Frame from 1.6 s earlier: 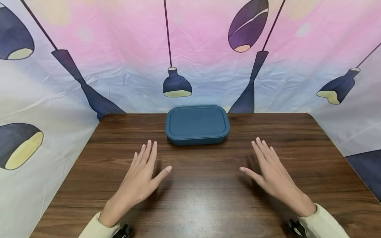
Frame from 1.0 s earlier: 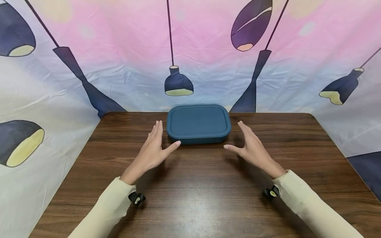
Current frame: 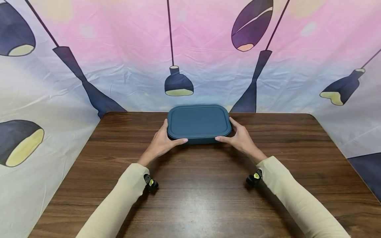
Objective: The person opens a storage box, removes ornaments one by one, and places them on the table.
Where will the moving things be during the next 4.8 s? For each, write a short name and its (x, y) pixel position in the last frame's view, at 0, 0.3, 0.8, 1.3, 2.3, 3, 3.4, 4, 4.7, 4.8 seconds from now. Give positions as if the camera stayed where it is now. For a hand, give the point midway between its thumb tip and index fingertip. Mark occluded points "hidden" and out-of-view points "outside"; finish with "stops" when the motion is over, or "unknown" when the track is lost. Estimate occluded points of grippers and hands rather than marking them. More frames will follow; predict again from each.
teal box lid: (199, 121) (199, 121) (200, 120) (198, 126) (200, 145) (202, 157) (204, 164) (203, 169) stops
right hand: (219, 127) (219, 127) (220, 126) (221, 133) (228, 154) (232, 167) (232, 173) (230, 177) stops

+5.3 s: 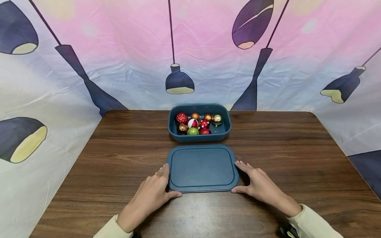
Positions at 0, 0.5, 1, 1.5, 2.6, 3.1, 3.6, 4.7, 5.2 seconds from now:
shiny gold ball ornament: (217, 119) (217, 119) (217, 119) (217, 119) (217, 119) (218, 118) (217, 120) (222, 115) (229, 110)
left hand: (169, 180) (163, 156) (162, 133) (165, 126) (167, 123) stops
right hand: (229, 176) (232, 159) (230, 136) (225, 124) (215, 119) (214, 120) (213, 120) (219, 114) (227, 111)

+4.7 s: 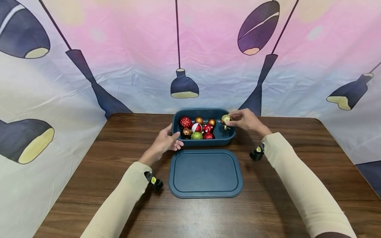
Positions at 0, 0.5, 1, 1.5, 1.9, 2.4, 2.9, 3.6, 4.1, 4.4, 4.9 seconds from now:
shiny gold ball ornament: (226, 120) (234, 115) (241, 118) (243, 128) (243, 130) stops
right hand: (223, 118) (231, 115) (240, 118) (242, 127) (242, 129) (244, 124) (235, 119) (215, 128) (207, 134) (206, 136) (204, 136)

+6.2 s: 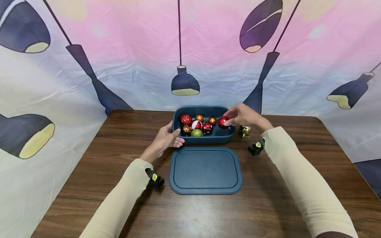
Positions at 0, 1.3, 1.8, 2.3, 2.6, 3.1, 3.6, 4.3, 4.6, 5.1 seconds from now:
plain shiny red ball ornament: (223, 122) (256, 122) (259, 130) stops
right hand: (219, 120) (253, 121) (257, 128) (256, 130) (257, 130) (255, 123) (239, 117) (219, 118) (211, 122) (205, 126)

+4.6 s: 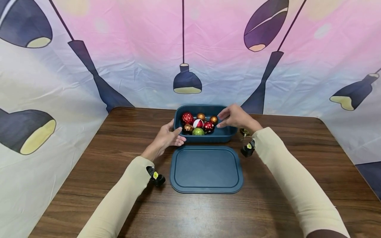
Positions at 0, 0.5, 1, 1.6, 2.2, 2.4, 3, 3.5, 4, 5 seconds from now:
red polka-dot ball ornament: (209, 126) (209, 126) (209, 126) (211, 123) (221, 116) (226, 115) (244, 111) (257, 114) (268, 119) (279, 133)
right hand: (213, 122) (207, 125) (203, 125) (206, 123) (217, 115) (221, 114) (240, 111) (253, 114) (263, 119) (276, 133)

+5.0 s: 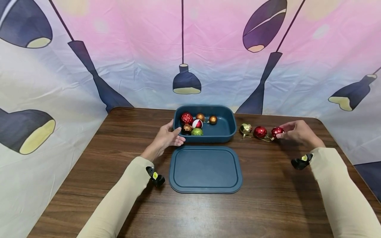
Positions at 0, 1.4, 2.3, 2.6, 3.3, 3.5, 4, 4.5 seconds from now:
right hand: (275, 133) (275, 124) (237, 116) (226, 117) (213, 121) (212, 121) (207, 121) (201, 122)

